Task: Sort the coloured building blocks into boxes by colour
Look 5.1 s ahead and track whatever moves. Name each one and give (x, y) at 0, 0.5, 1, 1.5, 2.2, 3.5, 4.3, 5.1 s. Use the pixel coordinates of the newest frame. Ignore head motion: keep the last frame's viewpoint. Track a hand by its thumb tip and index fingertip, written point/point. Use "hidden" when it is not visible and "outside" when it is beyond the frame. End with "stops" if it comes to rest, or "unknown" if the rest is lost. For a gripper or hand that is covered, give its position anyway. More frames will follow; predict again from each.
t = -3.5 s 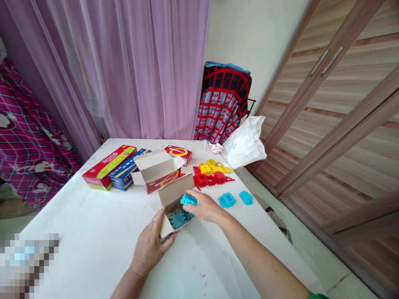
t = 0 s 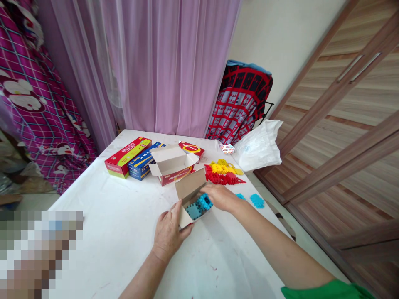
small stack of blue building blocks: (240, 196) (240, 196) (240, 199) (246, 191) (199, 207) (201, 213) stops
small stack of blue building blocks: hidden hidden hidden (243, 203) (243, 203) (233, 200) (233, 202) (211, 200)
right hand: (210, 196)/(200, 197) (241, 200)/(245, 190) (236, 202)/(239, 193) (237, 192)/(238, 182) (197, 216)/(197, 205) (231, 203)/(235, 195) (231, 207)/(232, 199) (212, 206)/(212, 194)

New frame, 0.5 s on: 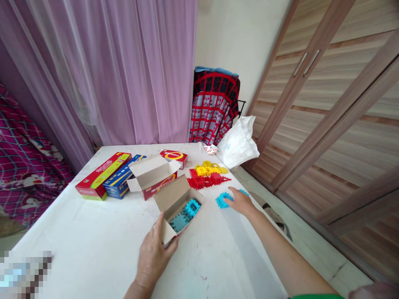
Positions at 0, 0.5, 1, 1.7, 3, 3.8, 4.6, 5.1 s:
small stack of blue building blocks: (224, 199) (223, 198) (224, 190) (181, 217) (186, 222) stops
small stack of blue building blocks: hidden hidden (223, 204) (223, 204) (219, 200) (218, 202) (194, 206) (198, 205)
left hand: (171, 235)/(162, 212) (175, 236)/(164, 215) (175, 236)/(163, 215) (177, 235)/(165, 215) (177, 235)/(165, 214) (177, 236)/(166, 214) (181, 237)/(166, 215) (180, 238)/(166, 216)
right hand: (226, 199)/(229, 188) (222, 202)/(224, 192) (218, 192)/(219, 182) (181, 226)/(181, 214) (217, 204)/(220, 195) (218, 208)/(218, 200) (196, 211)/(195, 199) (209, 205)/(205, 204)

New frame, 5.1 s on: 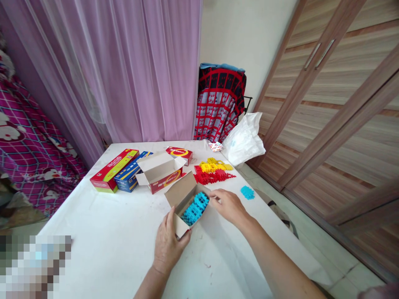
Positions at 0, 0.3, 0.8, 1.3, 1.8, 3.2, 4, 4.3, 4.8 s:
small stack of blue building blocks: (247, 193) (248, 192) (246, 191) (238, 195) (191, 209) (189, 214) (198, 203) (198, 202) (192, 213)
right hand: (213, 198)/(209, 198) (251, 195)/(254, 186) (244, 195)/(244, 187) (235, 199)/(234, 191) (191, 215)/(189, 201) (192, 213)/(192, 214) (203, 202)/(205, 200) (203, 204)/(204, 197) (195, 214)/(199, 212)

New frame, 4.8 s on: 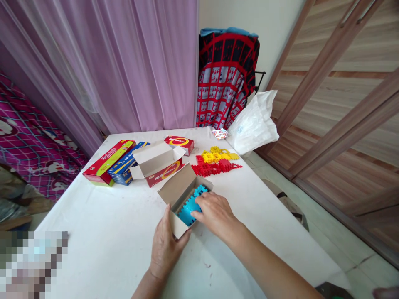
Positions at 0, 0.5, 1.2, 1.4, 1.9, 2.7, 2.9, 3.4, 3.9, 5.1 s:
small stack of blue building blocks: (190, 209) (189, 211) (185, 214) (188, 214) (196, 201) (183, 214) (180, 211) (195, 203) (193, 207) (192, 207)
right hand: (194, 211)/(199, 208) (194, 206)/(192, 207) (186, 208)/(185, 210) (184, 205)/(182, 209) (193, 187)/(193, 189) (189, 221)/(181, 213) (184, 215)/(179, 214) (197, 192)/(191, 197) (200, 206)/(187, 202) (203, 190)/(192, 192)

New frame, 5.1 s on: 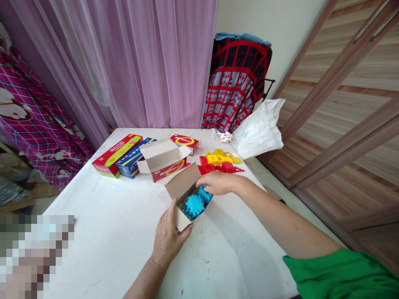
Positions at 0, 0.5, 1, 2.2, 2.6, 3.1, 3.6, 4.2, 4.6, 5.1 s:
small stack of blue building blocks: (195, 204) (198, 206) (197, 207) (193, 210) (189, 214) (195, 211) stops
right hand: (206, 189)/(195, 190) (203, 203)/(187, 199) (202, 206)/(198, 198) (196, 213)/(192, 204) (189, 218)/(184, 209) (198, 210)/(190, 202) (196, 212)/(189, 206) (193, 206)/(189, 205) (194, 206)/(189, 203) (211, 183)/(204, 181)

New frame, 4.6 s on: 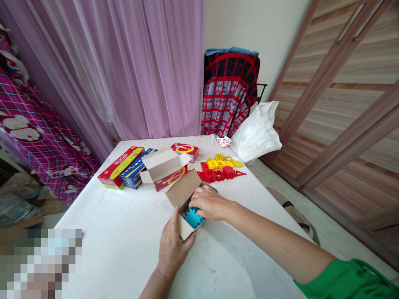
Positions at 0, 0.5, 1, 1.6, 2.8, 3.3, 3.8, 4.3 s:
open cardboard box with brown interior: (189, 203) (189, 203) (186, 214) (189, 210) stops
small stack of blue building blocks: (193, 218) (192, 216) (192, 216) (210, 212) (207, 216) (207, 216) (204, 216) (204, 216)
left hand: (190, 229)/(176, 208) (185, 229)/(173, 206) (163, 245)/(155, 212) (199, 214)/(193, 225) (210, 208)/(191, 213) (205, 210)/(192, 216) (194, 218)/(194, 216) (194, 215)/(194, 217)
right hand: (197, 213)/(192, 210) (212, 188)/(205, 187) (208, 209)/(205, 194) (213, 206)/(207, 193) (216, 203)/(208, 194) stops

